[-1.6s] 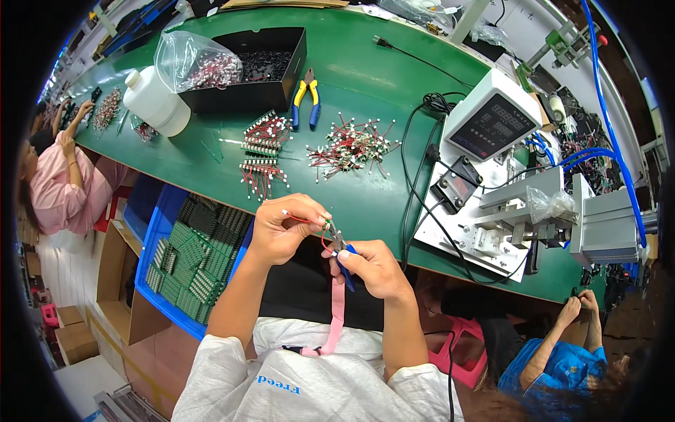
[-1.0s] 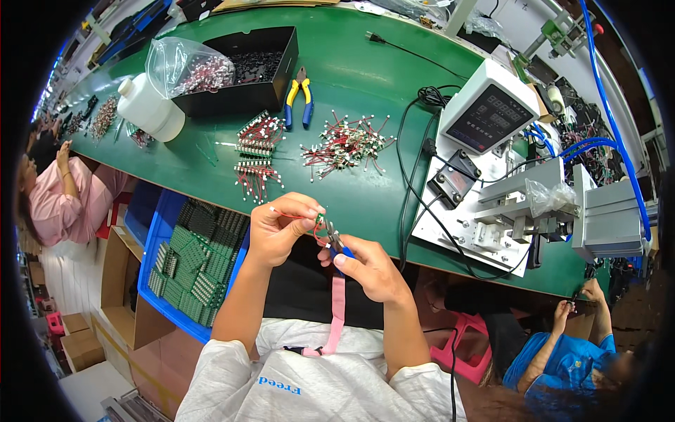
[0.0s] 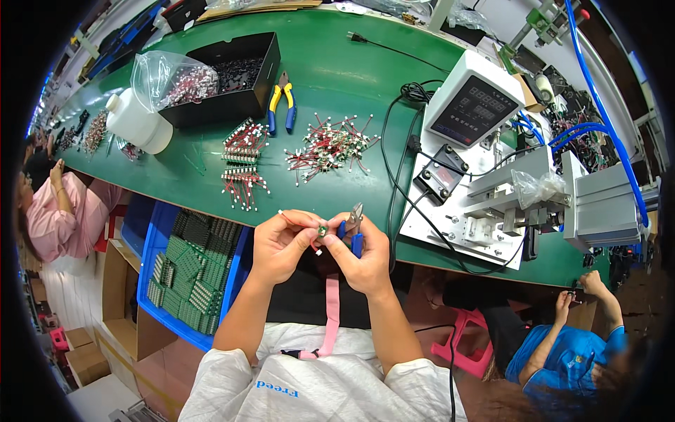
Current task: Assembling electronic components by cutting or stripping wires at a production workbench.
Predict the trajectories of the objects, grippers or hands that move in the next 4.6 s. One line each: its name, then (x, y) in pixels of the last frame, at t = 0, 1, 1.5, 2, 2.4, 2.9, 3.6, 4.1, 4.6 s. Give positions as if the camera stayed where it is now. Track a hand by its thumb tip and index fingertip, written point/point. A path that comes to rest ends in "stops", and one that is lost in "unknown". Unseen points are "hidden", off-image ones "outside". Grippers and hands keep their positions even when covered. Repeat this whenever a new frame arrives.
blue-handled cutters: (352, 226) (374, 204) (374, 211) (372, 207) (376, 207) (362, 206) (363, 212) (357, 218) (361, 218)
left hand: (314, 232)/(313, 222) (330, 135)/(333, 129) (334, 131)/(335, 123) (327, 137)/(330, 111) (326, 146)/(323, 115) (300, 226)/(303, 203) (230, 223)/(223, 205) (238, 214)/(233, 198) (217, 202)/(204, 181)
right hand: (330, 242)/(330, 225) (358, 214)/(359, 193) (366, 217)/(364, 196) (363, 215)/(359, 194) (365, 219)/(361, 195) (347, 220)/(347, 197) (349, 220)/(345, 209) (344, 226)/(340, 212) (348, 229)/(341, 212)

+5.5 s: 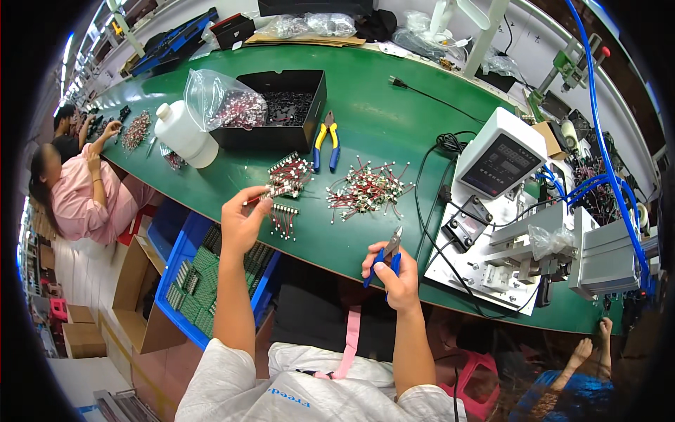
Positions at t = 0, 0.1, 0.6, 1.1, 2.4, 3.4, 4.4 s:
blue-handled cutters: (388, 253) (387, 252) (383, 248) (381, 244) (373, 253) (368, 252) (392, 222)
circuit board strip with red wires: (276, 192) (276, 203) (329, 248) (340, 255) (347, 226) (343, 221) (328, 217)
left hand: (272, 206)/(270, 191) (275, 212)/(274, 197) (318, 257)/(319, 242) (346, 261)/(346, 249) (347, 236)/(355, 222) (347, 232)/(351, 218) (340, 228)/(338, 209)

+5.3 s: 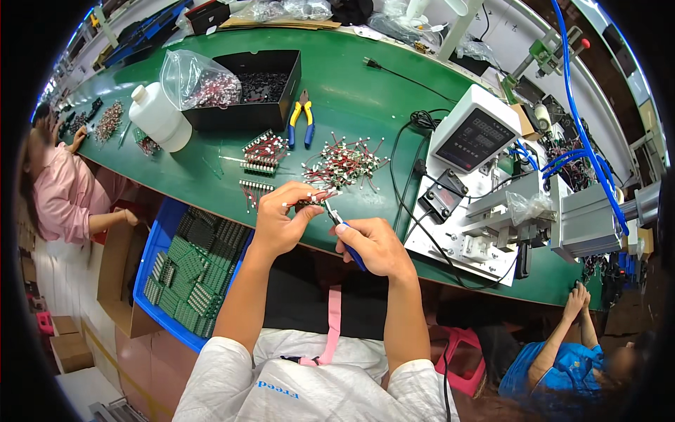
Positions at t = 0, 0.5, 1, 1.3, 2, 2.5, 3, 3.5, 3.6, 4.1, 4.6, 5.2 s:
blue-handled cutters: (343, 227) (337, 223) (357, 206) (371, 196) (386, 200) (365, 196) (364, 213) (349, 227) (349, 227) (346, 231) stops
circuit board strip with red wires: (310, 202) (308, 193) (294, 189) (399, 290) (427, 329) (452, 363) (321, 195) (322, 197) (322, 199) (321, 196) (321, 197) (320, 189)
left hand: (319, 210)/(323, 196) (322, 201)/(321, 186) (315, 198)/(312, 181) (356, 297)/(358, 294) (411, 345)/(428, 331) (399, 353)/(418, 342) (335, 208)/(329, 186) (332, 209)/(330, 194) (332, 210)/(330, 198) (328, 209)/(327, 196) (329, 207)/(329, 198) (324, 198)/(321, 185)
right hand: (341, 230)/(338, 246) (342, 219)/(325, 233) (357, 207)/(348, 223) (363, 201)/(365, 211) (367, 197)/(363, 196) (358, 209)/(362, 201) (368, 225)/(357, 215) (350, 232)/(342, 233) (350, 234)/(342, 235) (352, 231)/(336, 238) (351, 233)/(340, 238) (350, 224)/(333, 231)

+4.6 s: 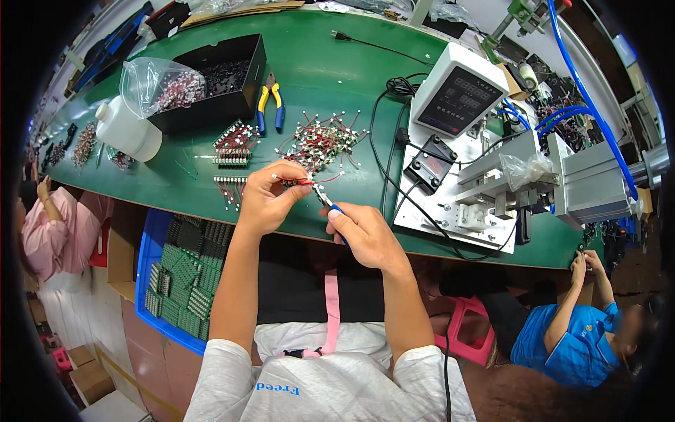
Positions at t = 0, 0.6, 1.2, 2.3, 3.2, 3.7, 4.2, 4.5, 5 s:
blue-handled cutters: (331, 208) (327, 212) (346, 188) (325, 212) (340, 192) (327, 200) (325, 200) (324, 214) (331, 195)
circuit board strip with red wires: (298, 181) (297, 173) (291, 169) (299, 174) stops
left hand: (308, 191)/(306, 182) (302, 183)/(297, 170) (300, 180)/(295, 163) (293, 180)/(290, 166) (300, 183)/(296, 165) (302, 186)/(300, 173) (299, 186)/(296, 173) (294, 184)/(290, 173) (300, 181)/(297, 167)
right hand: (335, 216)/(326, 222) (332, 207)/(316, 216) (351, 191)/(359, 204) (329, 201)/(312, 213) (344, 196)/(349, 194) (329, 210)/(328, 211) (328, 210)/(325, 218) (330, 202)/(312, 220) (333, 205)/(335, 210)

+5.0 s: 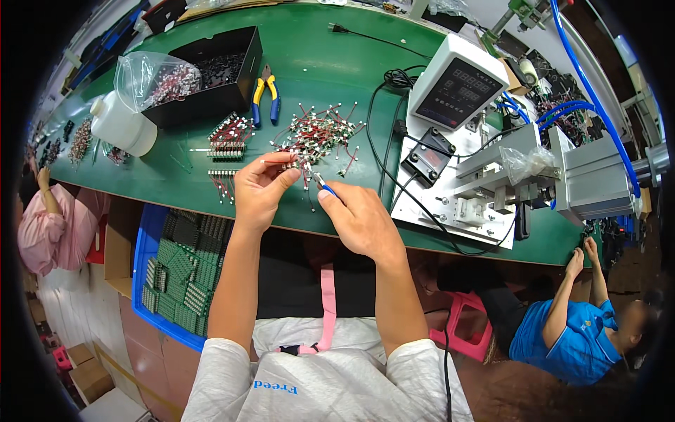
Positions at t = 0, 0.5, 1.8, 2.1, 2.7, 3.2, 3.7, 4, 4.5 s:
blue-handled cutters: (326, 188) (321, 192) (325, 189) (324, 190) (320, 192) (319, 203) (339, 184) (345, 179) (364, 184)
left hand: (295, 174)/(291, 160) (298, 181)/(297, 166) (300, 174)/(298, 157) (300, 176)/(300, 162) (297, 176)/(298, 163) (294, 171)/(292, 159) (297, 168)/(293, 154) (292, 173)/(286, 154) (362, 341)/(385, 340)
right hand: (328, 198)/(330, 204) (325, 203)/(330, 209) (328, 197)/(330, 208) (327, 201)/(327, 198) (324, 202)/(321, 210) (322, 198)/(307, 206) (334, 194)/(337, 196) (347, 185)/(348, 177) (369, 186)/(361, 159)

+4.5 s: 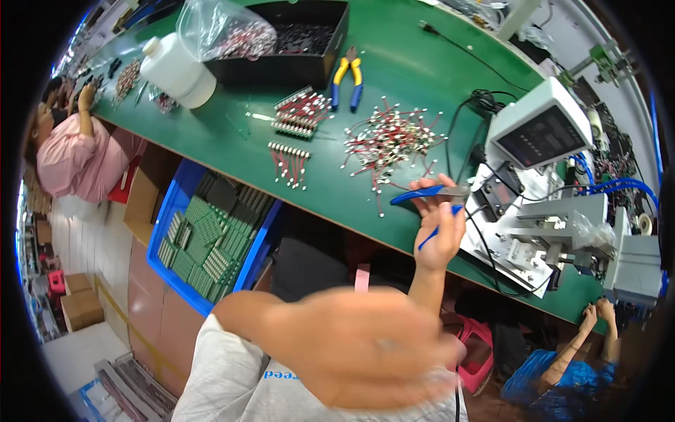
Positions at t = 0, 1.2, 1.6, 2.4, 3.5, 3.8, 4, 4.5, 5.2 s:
blue-handled cutters: (438, 200) hidden (441, 201) (442, 221) (400, 213) (390, 218) stops
circuit board strip with red wires: (289, 152) (289, 152) (288, 153) (351, 203) (343, 200) (352, 196) (356, 199) (360, 200) (364, 196)
left hand: (419, 370)/(441, 373) (267, 165)/(284, 136) (269, 178)/(283, 151) (326, 209)/(329, 192) (350, 212)/(357, 188) (354, 206)/(365, 184) (355, 208)/(368, 187) (360, 207)/(373, 190) (367, 202)/(377, 188)

